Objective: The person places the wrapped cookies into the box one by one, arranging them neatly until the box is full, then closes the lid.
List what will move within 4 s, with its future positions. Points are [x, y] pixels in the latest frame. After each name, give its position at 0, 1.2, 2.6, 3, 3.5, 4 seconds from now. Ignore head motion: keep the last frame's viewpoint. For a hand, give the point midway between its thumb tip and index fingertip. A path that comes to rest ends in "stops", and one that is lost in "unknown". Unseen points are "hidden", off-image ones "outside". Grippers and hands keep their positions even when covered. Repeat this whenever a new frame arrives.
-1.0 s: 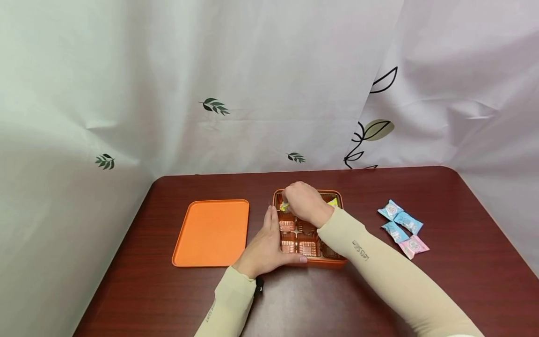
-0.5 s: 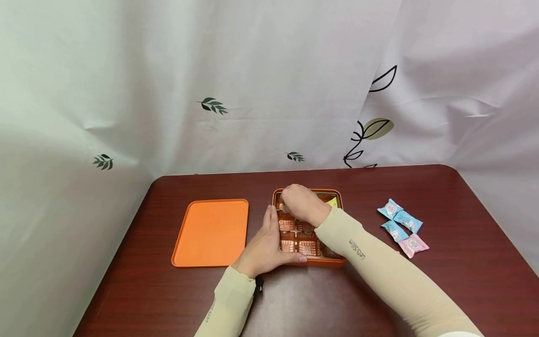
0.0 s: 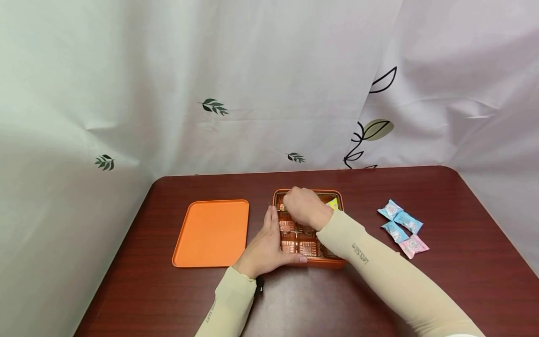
blue wrapped cookie: [394, 231] hidden [393, 230] [389, 225] [384, 227] [379, 225]
right hand: [286, 211] [322, 194] [393, 236] [390, 230] [389, 224] [381, 232]

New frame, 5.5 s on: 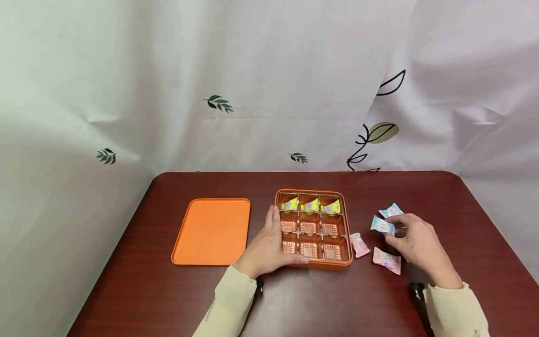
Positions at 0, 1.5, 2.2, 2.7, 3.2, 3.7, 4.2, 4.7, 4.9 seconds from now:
blue wrapped cookie: [383, 227] [349, 222] [336, 226] [335, 225] [333, 226] [331, 227] stops
right hand: [388, 231] [352, 225] [338, 228] [337, 227] [335, 226] [331, 227] [329, 228] stops

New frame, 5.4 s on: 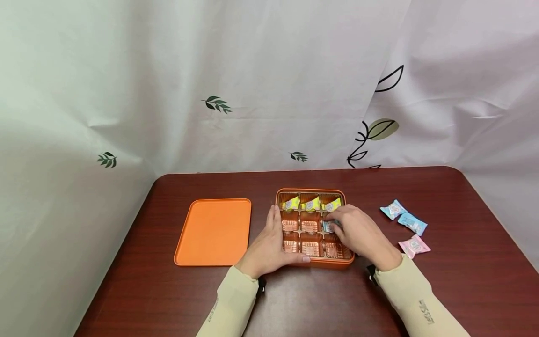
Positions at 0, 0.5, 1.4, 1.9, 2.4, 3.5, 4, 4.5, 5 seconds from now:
blue wrapped cookie: [392, 210] [392, 210] [390, 210] [389, 210] [388, 207] [375, 217] stops
right hand: [326, 225] [332, 219] [370, 209] [380, 211] [377, 217] [377, 223] stops

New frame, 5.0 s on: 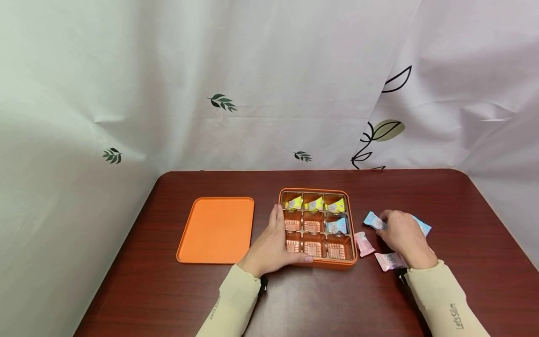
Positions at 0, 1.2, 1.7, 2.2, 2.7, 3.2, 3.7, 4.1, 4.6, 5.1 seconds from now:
blue wrapped cookie: [376, 222] [372, 210] [365, 210] [357, 210] [348, 214] [339, 216] [331, 217] [325, 220] [320, 221] [317, 223]
right hand: [380, 229] [377, 214] [370, 213] [361, 213] [352, 217] [342, 220] [333, 221] [326, 222] [320, 224] [316, 225]

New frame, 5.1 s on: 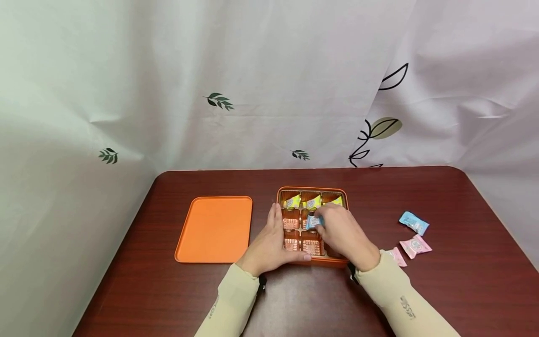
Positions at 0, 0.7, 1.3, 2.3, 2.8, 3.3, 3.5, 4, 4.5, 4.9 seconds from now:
right hand: [314, 224] [307, 226] [307, 228] [323, 224] [351, 216] [377, 214] [390, 217] [406, 226] [410, 226] [417, 227]

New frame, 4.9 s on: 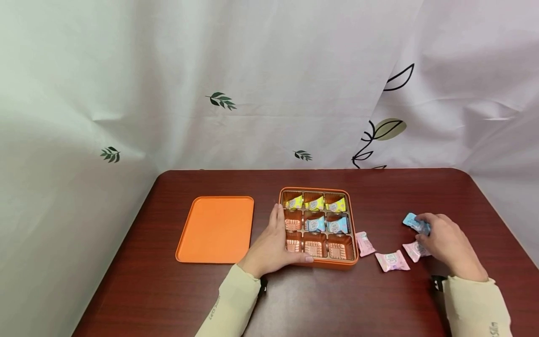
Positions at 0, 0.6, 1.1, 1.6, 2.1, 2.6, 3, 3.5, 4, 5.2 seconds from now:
blue wrapped cookie: [417, 224] [414, 223] [409, 220] [407, 219] [405, 217] [401, 212] [391, 209] [376, 210] [358, 211] [326, 218]
right hand: [421, 229] [422, 228] [420, 219] [421, 217] [410, 221] [406, 214] [396, 211] [380, 212] [360, 213] [321, 220]

